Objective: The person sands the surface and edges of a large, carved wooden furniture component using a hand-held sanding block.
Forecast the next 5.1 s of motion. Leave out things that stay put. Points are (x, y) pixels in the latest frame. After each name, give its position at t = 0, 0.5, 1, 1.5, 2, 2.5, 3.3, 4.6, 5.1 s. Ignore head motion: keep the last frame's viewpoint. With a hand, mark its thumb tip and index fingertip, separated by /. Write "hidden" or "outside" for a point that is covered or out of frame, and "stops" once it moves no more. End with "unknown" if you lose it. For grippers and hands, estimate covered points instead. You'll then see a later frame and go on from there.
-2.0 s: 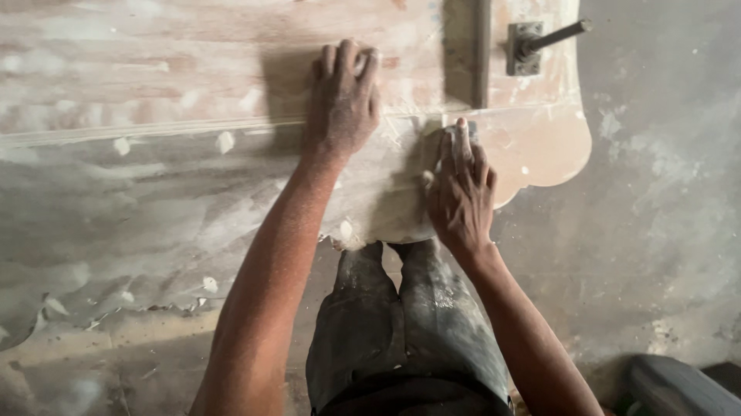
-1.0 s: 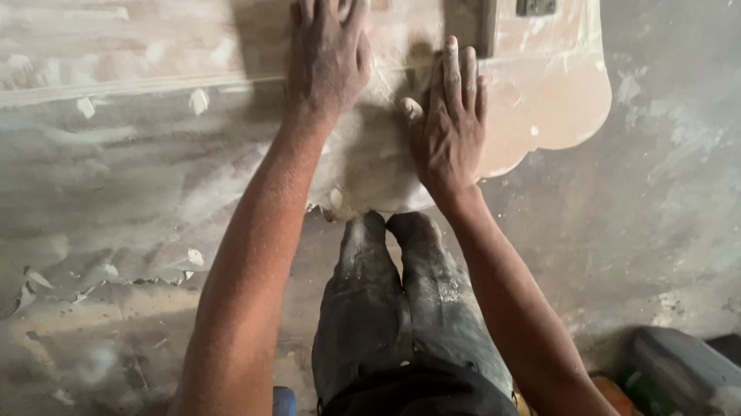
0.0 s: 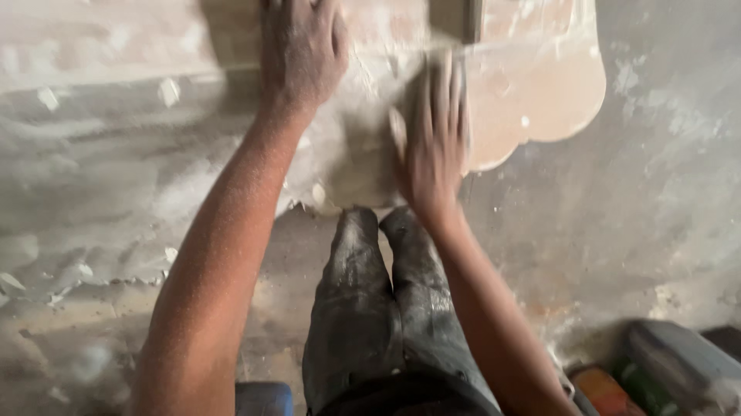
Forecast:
dark gray sanding block: (446, 87) (435, 77) (432, 98) (415, 185) (468, 153) (444, 170) (420, 178) (355, 159) (377, 159)
right hand: (392, 134)/(435, 91) (385, 106)/(429, 57) (386, 110)/(429, 59) (437, 218)/(403, 179) (476, 193)/(447, 153) (450, 219)/(433, 169) (420, 221)/(417, 169) (381, 244)/(373, 188) (358, 220)/(359, 163)

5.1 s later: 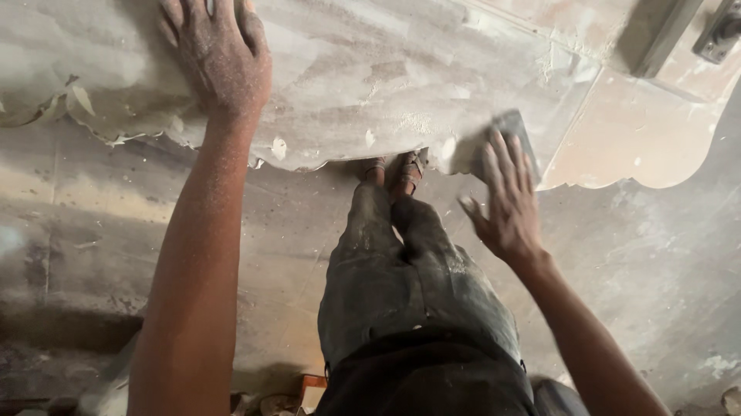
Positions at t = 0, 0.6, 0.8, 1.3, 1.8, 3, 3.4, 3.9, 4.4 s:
dark gray sanding block: (514, 147) (426, 147) (527, 173) (516, 169) (473, 156) (539, 181) (472, 163) (449, 149) (399, 123)
left hand: (239, 8)/outside (240, 11)/outside (247, 9)/outside (251, 8)/outside (253, 11)/outside (249, 20)/outside (247, 14)/outside (245, 16)/outside (255, 15)/outside
right hand: (459, 194)/(495, 143) (403, 197)/(417, 142) (487, 194)/(509, 165) (460, 187)/(498, 147) (441, 185)/(466, 139) (464, 190)/(522, 154) (429, 204)/(465, 150) (421, 194)/(448, 140) (366, 177)/(395, 119)

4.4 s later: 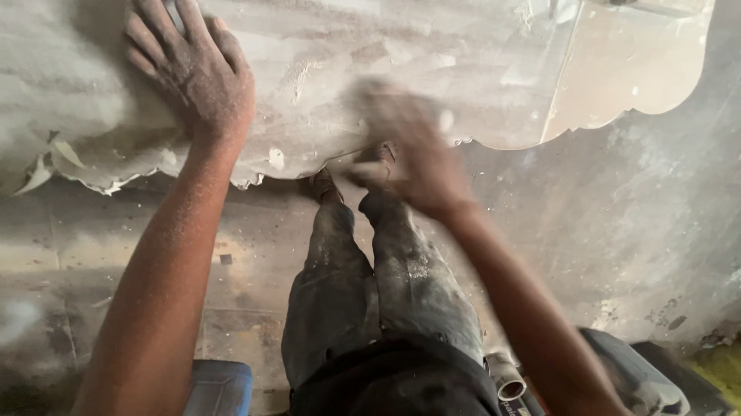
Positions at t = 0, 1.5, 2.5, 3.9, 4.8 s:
dark gray sanding block: (388, 107) (381, 109) (372, 123) (574, 74) outside
left hand: (217, 34)/outside (210, 39)/outside (211, 39)/outside (190, 19)/outside outside
right hand: (368, 169)/(383, 104) (335, 170)/(373, 100) (320, 189)/(345, 120) (503, 95)/(518, 46) (297, 65)/outside

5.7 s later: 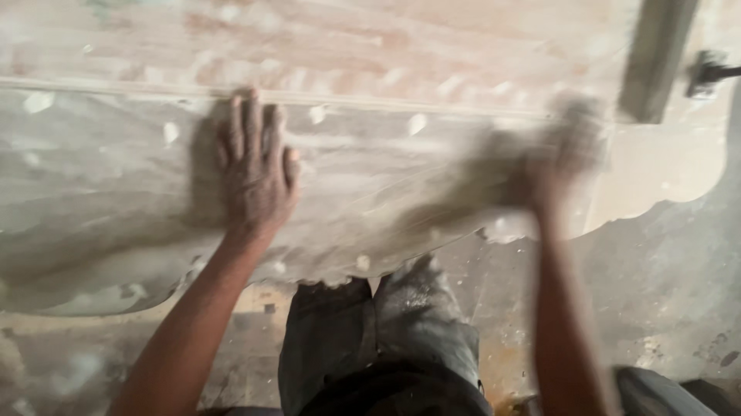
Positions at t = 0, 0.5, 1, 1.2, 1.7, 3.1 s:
dark gray sanding block: (581, 129) (625, 132) (552, 130) (516, 117) (624, 126) (354, 119)
left hand: (293, 145)/(276, 103) (283, 141)/(267, 104) (255, 131)/(246, 93) (257, 131)/(247, 97) (246, 126)/(228, 84) (261, 121)/(239, 90)
right hand: (526, 133)/(567, 111) (548, 137)/(585, 101) (512, 148)/(527, 109) (460, 143)/(495, 96) (534, 140)/(583, 92) (353, 176)/(367, 122)

